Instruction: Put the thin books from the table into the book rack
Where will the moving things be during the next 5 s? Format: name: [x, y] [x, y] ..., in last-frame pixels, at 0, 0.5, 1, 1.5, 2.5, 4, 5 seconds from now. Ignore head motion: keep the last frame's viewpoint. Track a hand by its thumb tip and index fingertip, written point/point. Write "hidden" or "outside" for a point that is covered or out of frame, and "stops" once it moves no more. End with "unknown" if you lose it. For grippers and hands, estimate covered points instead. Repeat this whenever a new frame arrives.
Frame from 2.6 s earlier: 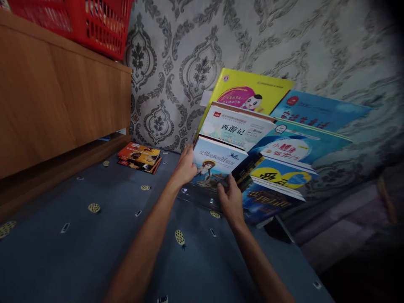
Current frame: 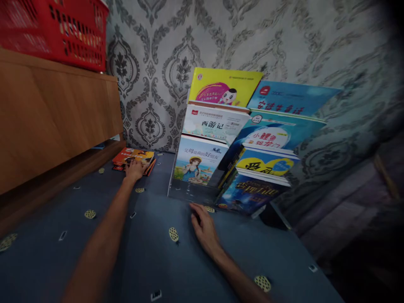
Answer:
orange and yellow illustrated book: [134, 157] [137, 158] [137, 158] [138, 163] [136, 177] [193, 286] [187, 291]
left hand: [148, 164]/[142, 163] [154, 159]/[152, 156] [157, 156]/[154, 157] [158, 166]/[156, 165] [141, 165]/[139, 163] outside/[182, 273] outside
right hand: [193, 214]/[187, 205] [193, 215]/[186, 207] [192, 215]/[185, 213] [191, 215]/[184, 213] [191, 216]/[183, 213] [212, 254]/[200, 247] outside/[161, 287]

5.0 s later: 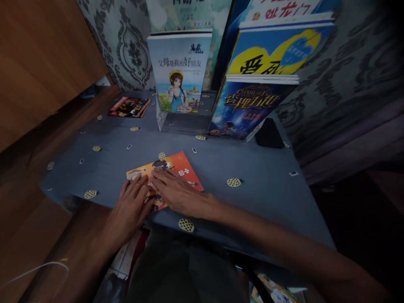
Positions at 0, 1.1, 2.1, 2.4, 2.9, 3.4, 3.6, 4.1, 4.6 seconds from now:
orange and yellow illustrated book: [164, 181] [171, 167] [174, 170] [175, 170] [173, 167] [172, 170] [172, 171] [177, 168] [178, 168]
left hand: [152, 198]/[153, 190] [184, 183]/[176, 166] [188, 179]/[180, 165] [189, 178]/[181, 165] [186, 184]/[180, 167] [190, 190]/[187, 173] [197, 180]/[193, 167] [196, 176]/[194, 168] [197, 175]/[195, 170]
right hand: [159, 191]/[148, 181] [203, 154]/[192, 151] [218, 160]/[207, 161] [222, 159]/[211, 160] [213, 175]/[202, 171] [217, 167]/[206, 163] [219, 165]/[208, 162] [219, 165]/[209, 165] [227, 163]/[214, 158]

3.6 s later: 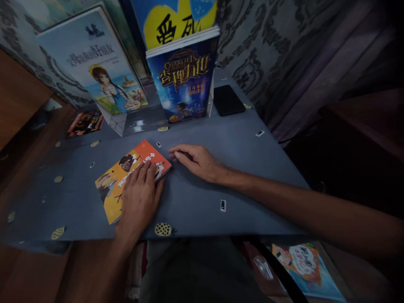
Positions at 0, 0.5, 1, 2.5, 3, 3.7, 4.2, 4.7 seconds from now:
orange and yellow illustrated book: [132, 178] [134, 173] [134, 173] [137, 163] [136, 165] [136, 167] [135, 167] [141, 172]
left hand: [162, 178]/[157, 164] [159, 173]/[158, 165] [158, 173]/[159, 167] [151, 195]/[147, 180] [145, 195]/[148, 182] [116, 164]/[116, 158] [119, 166]/[120, 155] [124, 179]/[127, 164]
right hand: [175, 154]/[165, 155] [175, 154]/[167, 158] [178, 150]/[167, 149] [161, 147]/[152, 145] [157, 166]/[146, 166] [151, 173]/[147, 167] [152, 172]/[155, 145] [168, 158]/[151, 157]

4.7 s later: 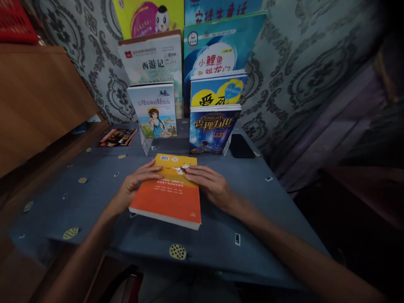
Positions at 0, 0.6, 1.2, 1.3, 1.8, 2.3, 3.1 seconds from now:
orange and yellow illustrated book: [170, 189] [172, 196] [175, 195] [176, 195] [174, 195] [172, 196] [170, 190]
left hand: [155, 191]/[160, 179] [159, 191]/[165, 189] [169, 191]/[172, 184] [170, 188]/[170, 178] [155, 176]/[152, 167] [164, 183]/[163, 175] [166, 169]/[164, 167]
right hand: [194, 182]/[181, 178] [174, 186]/[166, 176] [187, 225]/[186, 204] [189, 225]/[187, 209] [191, 222]/[188, 207] [194, 214]/[188, 200] [185, 176]/[181, 167]

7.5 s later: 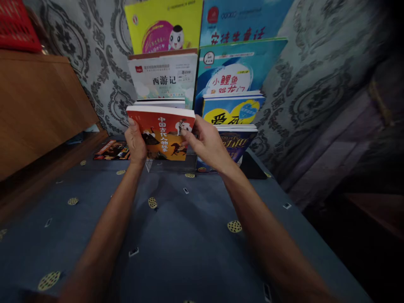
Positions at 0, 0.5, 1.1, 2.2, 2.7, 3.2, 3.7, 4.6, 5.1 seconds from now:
orange and yellow illustrated book: [162, 133] [163, 142] [164, 150] [163, 150] [163, 150] [162, 149] [163, 150] stops
left hand: [129, 118]/[149, 121] [139, 127]/[149, 136] [141, 130]/[143, 142] [143, 136]/[145, 141] [143, 138]/[145, 143] [143, 137]/[140, 144] [141, 130]/[137, 135] [153, 123]/[154, 128] [208, 161]/[194, 140]
right hand: [178, 129]/[176, 121] [180, 137]/[176, 132] [179, 146]/[181, 146] [181, 148]/[184, 146] [180, 148]/[182, 146] [182, 147]/[182, 148] [181, 148]/[183, 148] [204, 129]/[207, 141] [250, 157]/[254, 143]

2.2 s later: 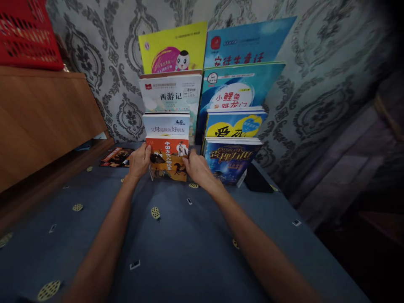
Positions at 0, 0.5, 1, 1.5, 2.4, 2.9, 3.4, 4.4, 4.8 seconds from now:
left hand: [149, 146]/[150, 150] [149, 147]/[151, 151] [149, 147]/[145, 153] [147, 140]/[143, 144] [160, 136]/[161, 140] [212, 172]/[198, 151] [213, 172]/[203, 148] stops
right hand: [185, 159]/[188, 156] [185, 158]/[186, 156] [186, 158]/[186, 158] [185, 158]/[188, 158] [208, 142]/[211, 154] [254, 170]/[259, 156] [242, 176]/[247, 163] [240, 173]/[249, 156] [238, 176]/[244, 159]

